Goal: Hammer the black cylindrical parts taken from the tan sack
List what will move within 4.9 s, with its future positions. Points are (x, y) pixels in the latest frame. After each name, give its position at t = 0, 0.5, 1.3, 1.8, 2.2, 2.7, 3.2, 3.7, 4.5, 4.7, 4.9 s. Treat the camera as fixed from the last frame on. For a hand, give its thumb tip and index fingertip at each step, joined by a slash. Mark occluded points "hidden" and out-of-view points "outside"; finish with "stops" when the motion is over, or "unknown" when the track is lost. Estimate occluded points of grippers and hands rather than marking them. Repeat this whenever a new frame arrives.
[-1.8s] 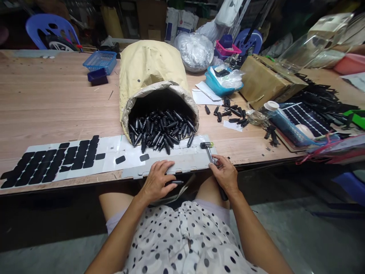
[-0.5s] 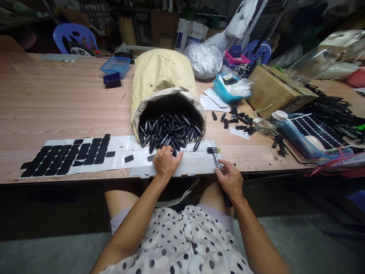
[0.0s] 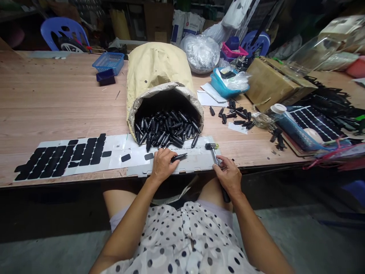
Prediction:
small metal hammer with black grip: (218, 168) (208, 170) (192, 174) (212, 167) (211, 165) (211, 165) (210, 165) (210, 165) (211, 165) (203, 171) (198, 173)
black cylindrical part: (180, 157) (179, 158) (178, 158) (180, 158) (180, 176) hidden hidden hidden hidden hidden hidden
left hand: (175, 159)/(176, 156) (177, 161)/(178, 157) (177, 160)/(179, 157) (177, 161)/(178, 157) (176, 178)/(178, 175) (166, 183)/(169, 185) (168, 181)/(169, 184) (173, 145)/(178, 141) (176, 160)/(177, 156) stops
right hand: (215, 164)/(214, 157) (205, 170)/(203, 157) (189, 171)/(181, 159) (209, 163)/(204, 155) (209, 162)/(204, 155) (209, 162)/(204, 155) (209, 162)/(203, 154) (208, 161)/(202, 153) (208, 161)/(203, 153) (201, 167)/(196, 158) (195, 169)/(189, 160)

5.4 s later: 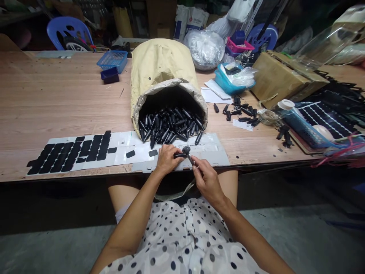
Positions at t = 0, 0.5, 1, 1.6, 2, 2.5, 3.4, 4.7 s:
small metal hammer with black grip: (197, 170) (218, 160) (218, 161) (218, 161) (218, 161) (218, 162) (218, 161) (195, 167)
left hand: (182, 157)/(182, 155) (181, 158)/(181, 155) (181, 162)/(182, 160) (171, 174)/(174, 179) (172, 176)/(176, 179) (177, 177)/(177, 179) (185, 151)/(184, 148) (184, 153)/(184, 152)
right hand: (194, 166)/(187, 156) (216, 158)/(210, 150) (217, 156)/(212, 150) (217, 157)/(213, 150) (217, 156)/(213, 150) (217, 156)/(213, 150) (214, 155)/(212, 150) (192, 161)/(186, 154)

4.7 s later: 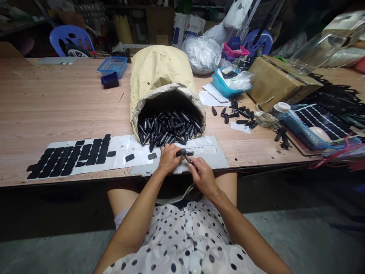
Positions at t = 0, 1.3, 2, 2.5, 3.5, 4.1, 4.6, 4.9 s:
small metal hammer with black grip: (194, 169) (215, 160) (215, 160) (215, 160) (214, 160) (197, 169) (197, 167) (214, 159)
black cylindrical part: hidden (180, 141) (180, 141) (180, 141) (179, 153) stops
left hand: (183, 155)/(183, 154) (169, 178)/(172, 183) (169, 179)/(172, 183) (172, 170)/(176, 170) (179, 155)/(180, 151) (181, 155)/(182, 152) stops
right hand: (191, 163)/(185, 157) (212, 154)/(210, 148) (212, 154)/(210, 148) (211, 154)/(208, 148) (210, 154)/(207, 147) (195, 163)/(189, 155) (193, 161)/(187, 154) (210, 153)/(207, 147)

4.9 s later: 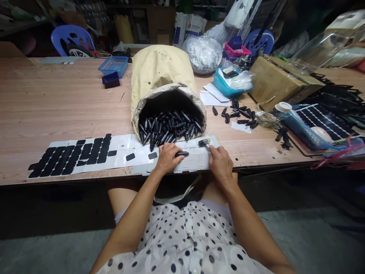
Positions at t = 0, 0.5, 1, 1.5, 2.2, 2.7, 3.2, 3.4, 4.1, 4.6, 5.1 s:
small metal hammer with black grip: (214, 159) (218, 161) (218, 161) (218, 161) (218, 161) (218, 161) (218, 162) (217, 162) (205, 168) (198, 169) (216, 156)
black cylindrical part: hidden hidden hidden hidden hidden hidden (149, 144) (174, 151) (183, 155) stops
left hand: (182, 156)/(182, 152) (182, 160)/(182, 157) (177, 185)/(178, 184) (174, 185)/(177, 185) (175, 180)/(178, 183) (157, 151)/(155, 154) (152, 145)/(150, 144) (172, 153)/(171, 150) (181, 156)/(182, 152) stops
right hand: (211, 153)/(207, 147) (211, 153)/(208, 147) (211, 153)/(209, 147) (211, 153)/(209, 147) (211, 153)/(209, 147) (210, 153)/(208, 147) (209, 153)/(208, 147) (209, 153)/(207, 147) (201, 162)/(195, 152) (194, 165)/(187, 155) (211, 149)/(206, 144)

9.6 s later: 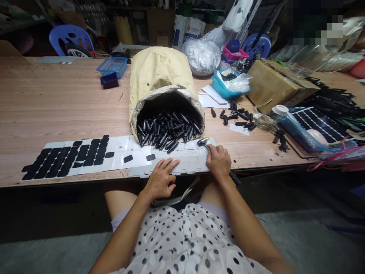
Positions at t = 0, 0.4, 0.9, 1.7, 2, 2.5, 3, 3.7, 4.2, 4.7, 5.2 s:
small metal hammer with black grip: (218, 161) (219, 161) (219, 160) (219, 161) (218, 161) (217, 161) (217, 159) (204, 167) (210, 161) (220, 160) (220, 160)
black cylindrical part: (173, 148) (173, 148) (173, 148) (173, 148) (173, 148) (173, 146) (181, 153) (182, 154) (184, 155) (192, 164) hidden
left hand: (173, 186)/(171, 186) (173, 185)/(171, 186) (173, 185)/(171, 186) (173, 186)/(171, 186) (174, 186)/(171, 187) (172, 149)/(171, 147) (180, 155)/(181, 152) (182, 155)/(183, 153) (184, 157)/(184, 153) (191, 169)/(190, 168) (169, 181)/(170, 175)
right hand: (210, 152)/(207, 146) (211, 152)/(207, 146) (211, 151)/(207, 146) (210, 151)/(207, 145) (210, 151)/(207, 146) (209, 152)/(207, 145) (210, 152)/(206, 146) (200, 162)/(192, 153) (206, 155)/(200, 149) (210, 151)/(206, 146) (211, 151)/(207, 146)

